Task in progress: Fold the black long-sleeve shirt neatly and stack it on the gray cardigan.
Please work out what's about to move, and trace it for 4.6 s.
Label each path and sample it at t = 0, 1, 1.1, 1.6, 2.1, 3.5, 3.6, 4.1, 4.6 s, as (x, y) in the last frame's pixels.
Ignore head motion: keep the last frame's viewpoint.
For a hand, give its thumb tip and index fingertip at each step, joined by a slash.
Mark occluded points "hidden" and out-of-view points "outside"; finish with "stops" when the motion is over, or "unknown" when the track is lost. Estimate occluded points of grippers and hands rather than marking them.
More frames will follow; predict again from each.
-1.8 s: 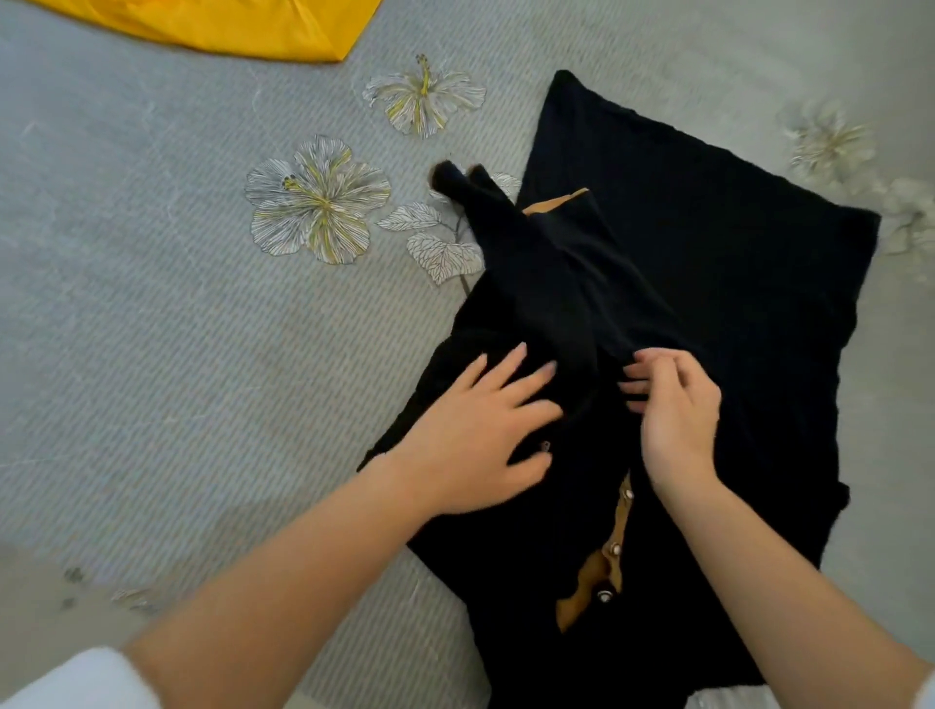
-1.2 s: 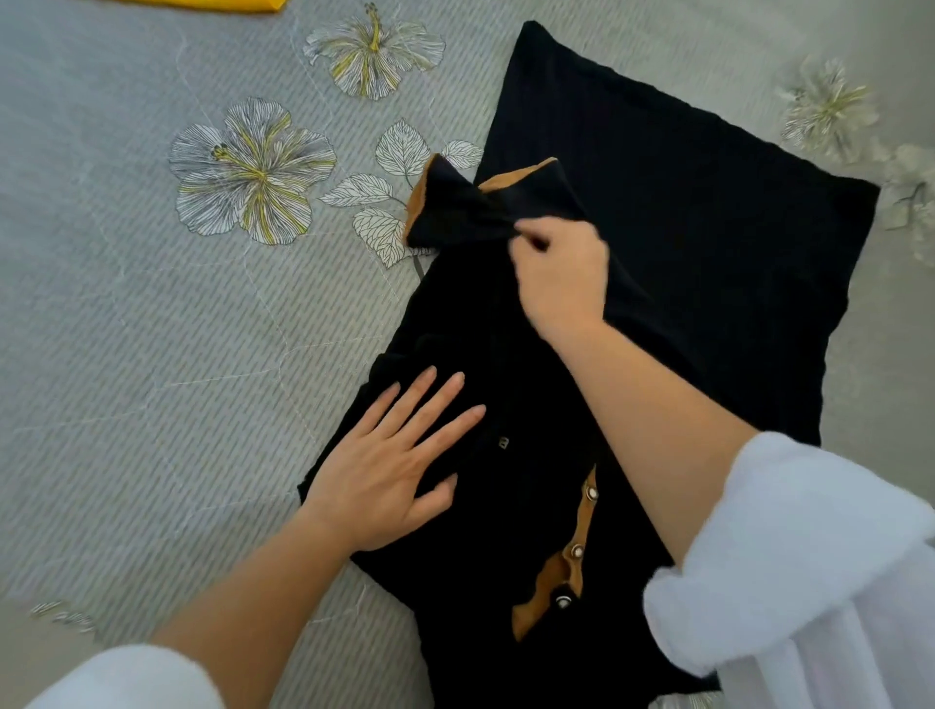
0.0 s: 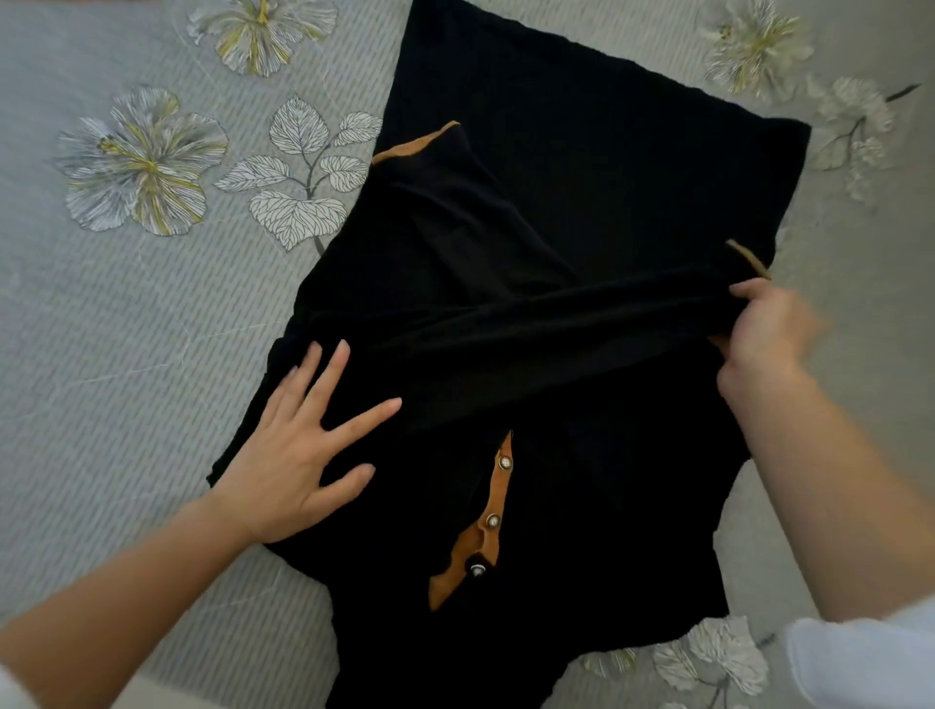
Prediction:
black long-sleeve shirt: (526, 336) (519, 383) (519, 383) (504, 484) (506, 475) (517, 376) (516, 377) (496, 372) (422, 374)
left hand: (377, 460)/(393, 393) (325, 639)/(382, 542) (354, 608)/(411, 539) (380, 694)/outside (384, 493)/(396, 511) (438, 438)/(422, 372) (472, 445)/(449, 373) (648, 583)/(666, 503) (490, 491)/(499, 437)
right hand: (723, 287)/(725, 282) (528, 695)/(527, 593) (545, 657)/(515, 576) outside (629, 534)/(621, 504) (711, 430)/(722, 437) (745, 427)/(762, 429) (671, 390)/(704, 372) (579, 266)/(606, 230)

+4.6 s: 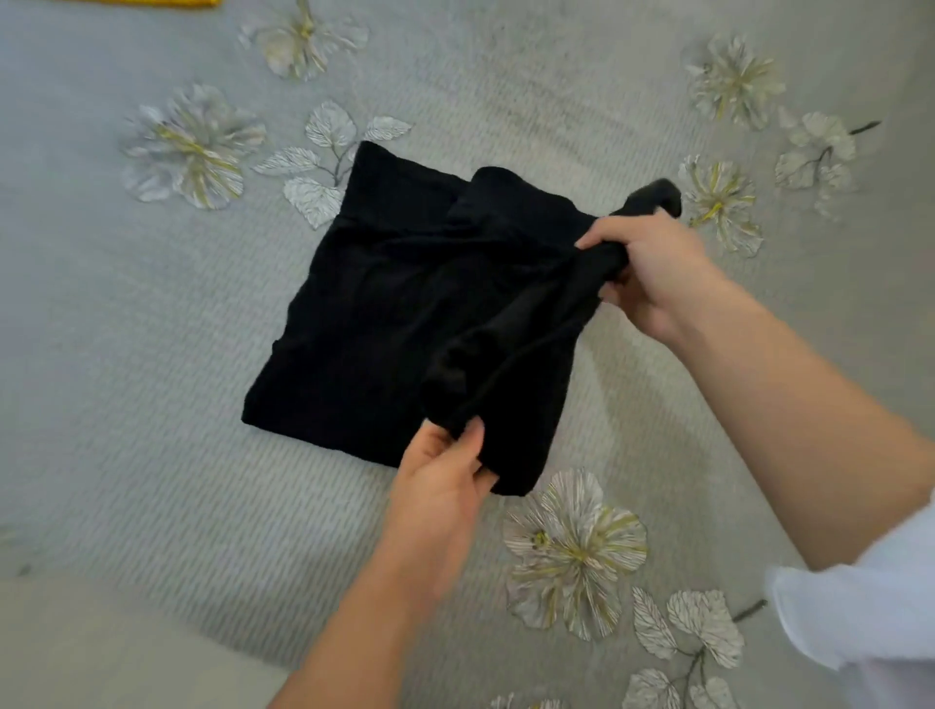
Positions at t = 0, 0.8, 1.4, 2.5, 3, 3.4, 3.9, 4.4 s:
black long-sleeve shirt: (438, 322) (397, 316) (360, 430) (366, 421) (361, 423) (376, 432) outside hidden
left hand: (493, 422)/(502, 381) (381, 409)/(383, 409) (247, 494)/(233, 501) (180, 360)/(163, 361) (263, 440)/(212, 391) (246, 478)/(250, 488) (385, 597)/(433, 511) unknown
right hand: (578, 244)/(602, 216) (483, 321)/(491, 323) (545, 401)/(574, 406) (471, 261)/(487, 245) (477, 345)/(504, 306) (489, 384)/(499, 384) outside unknown

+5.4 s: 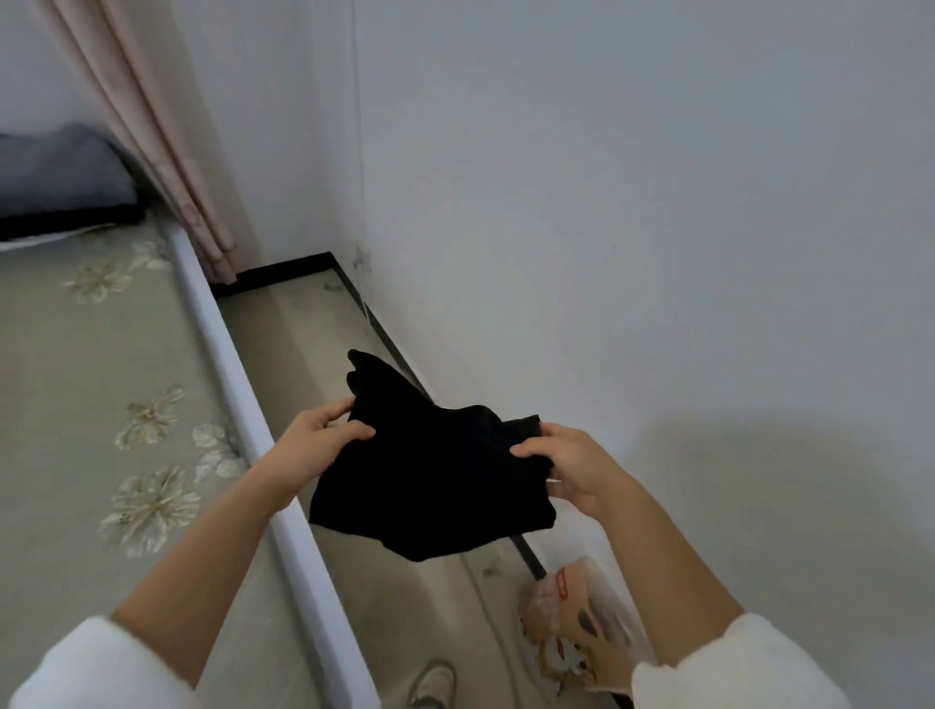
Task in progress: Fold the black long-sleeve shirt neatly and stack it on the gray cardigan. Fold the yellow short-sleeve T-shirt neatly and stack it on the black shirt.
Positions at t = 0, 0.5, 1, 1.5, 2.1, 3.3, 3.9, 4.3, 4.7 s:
black long-sleeve shirt: (435, 471) (390, 304) (224, 212) (63, 139) outside outside outside hidden hidden
left hand: (373, 428)/(376, 398) (334, 281)/(329, 267) (147, 198)/(138, 187) outside outside outside (19, 266)/(7, 284) (72, 418)/(59, 450) (87, 682)/outside
right hand: (513, 451)/(507, 436) (445, 277)/(434, 271) (269, 181)/(254, 177) (114, 111)/(108, 111) (16, 77)/(8, 70) (10, 126)/(11, 120) (21, 247)/outside (35, 391)/outside (22, 630)/outside

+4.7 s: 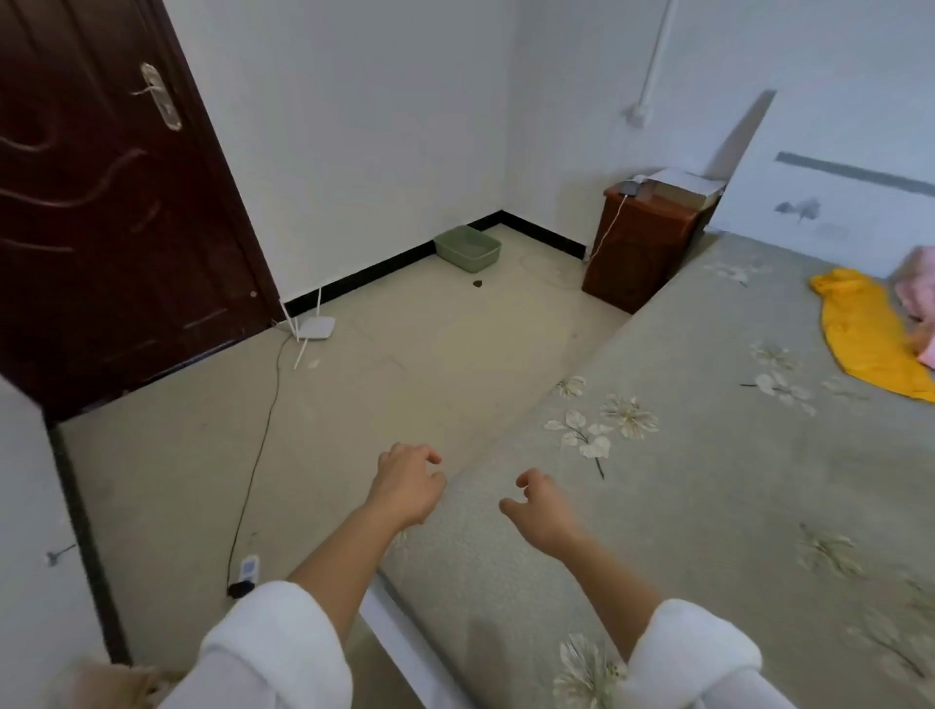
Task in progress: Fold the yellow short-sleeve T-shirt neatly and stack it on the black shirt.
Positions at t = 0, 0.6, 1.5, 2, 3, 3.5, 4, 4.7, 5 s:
yellow short-sleeve T-shirt: (868, 333) (868, 333) (868, 333) (868, 333) (868, 333) (868, 333) (844, 319) (803, 236) (774, 216)
left hand: (436, 472)/(437, 456) (319, 302)/(327, 295) (532, 213)/(544, 211) (612, 198)/(625, 198) (772, 221)/(780, 225) (816, 266)/(835, 262) (816, 262)/(808, 269) (798, 178)/(792, 186) (808, 135)/(805, 138)
right hand: (503, 496)/(519, 478) (401, 325)/(428, 319) (564, 242)/(588, 246) (632, 218)/(651, 227) (794, 232)/(808, 242) (831, 277)/(845, 288) (816, 280)/(822, 285) (846, 194)/(837, 200) (838, 162)/(844, 172)

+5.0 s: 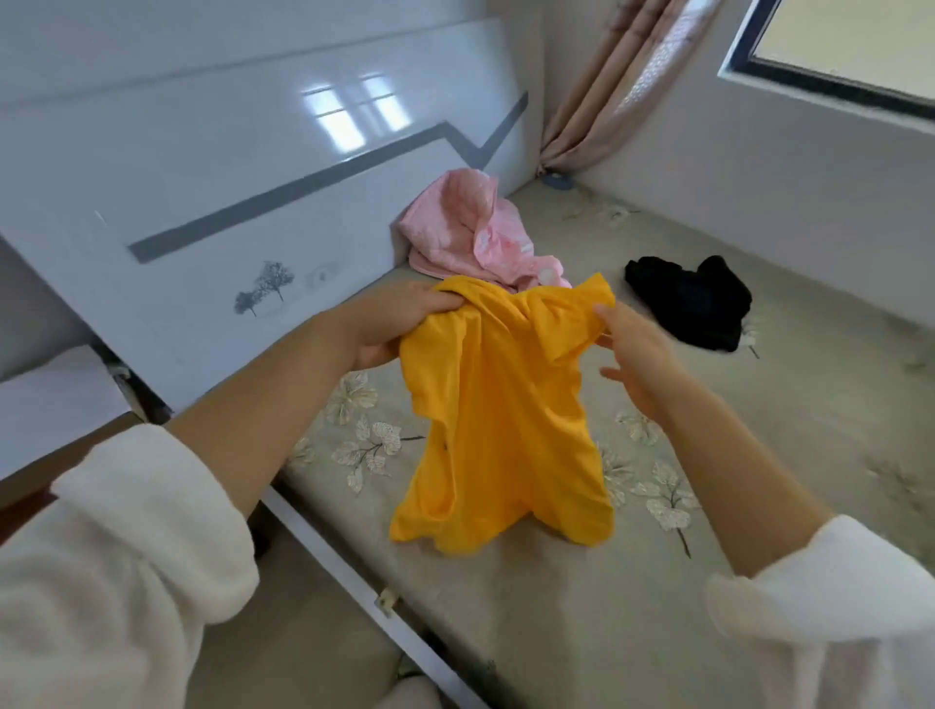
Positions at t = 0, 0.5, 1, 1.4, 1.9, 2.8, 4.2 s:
yellow short-sleeve T-shirt: (504, 417) (492, 406) (576, 373) (582, 406) (664, 390) (650, 416) (603, 509)
left hand: (474, 296)/(484, 307) (459, 231)/(444, 237) (509, 171)/(495, 181) (715, 232)/(697, 249) (638, 363)/(599, 289) (604, 251)/(593, 259) (462, 562)/(500, 536)
right hand: (589, 306)/(581, 303) (532, 428)/(533, 426) (729, 336)/(706, 350) (644, 310)/(643, 306) (759, 224)/(748, 216) outside (632, 652)/(673, 695)

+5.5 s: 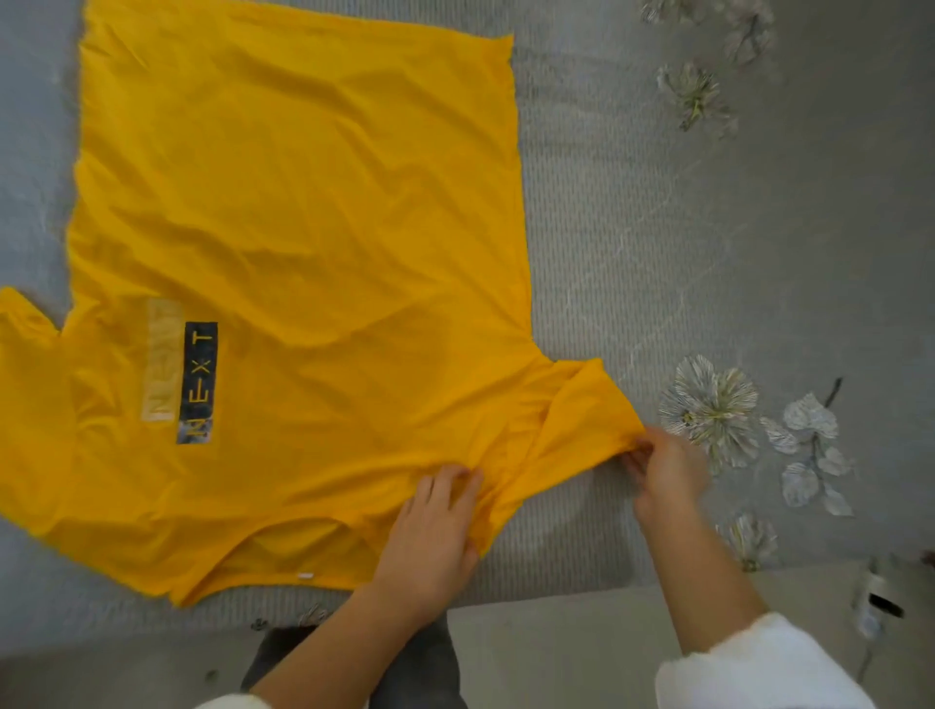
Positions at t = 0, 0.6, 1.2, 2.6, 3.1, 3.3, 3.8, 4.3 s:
yellow short-sleeve T-shirt: (299, 300) (312, 310) (318, 309) (318, 309) (311, 292) (325, 363) (329, 316) (348, 286)
left hand: (474, 556)/(482, 478) (508, 582)/(515, 519) outside (130, 587)/(165, 487) (151, 527)/(181, 503) (166, 564)/(166, 567) (140, 253)/(144, 272) (138, 145)/(82, 117)
right hand: (634, 442)/(633, 432) (483, 411)/(467, 395) (242, 470)/(265, 368) (417, 596)/(418, 507) (467, 486)/(444, 471) (482, 553)/(476, 553) (459, 265)/(441, 265) (466, 171)/(509, 151)

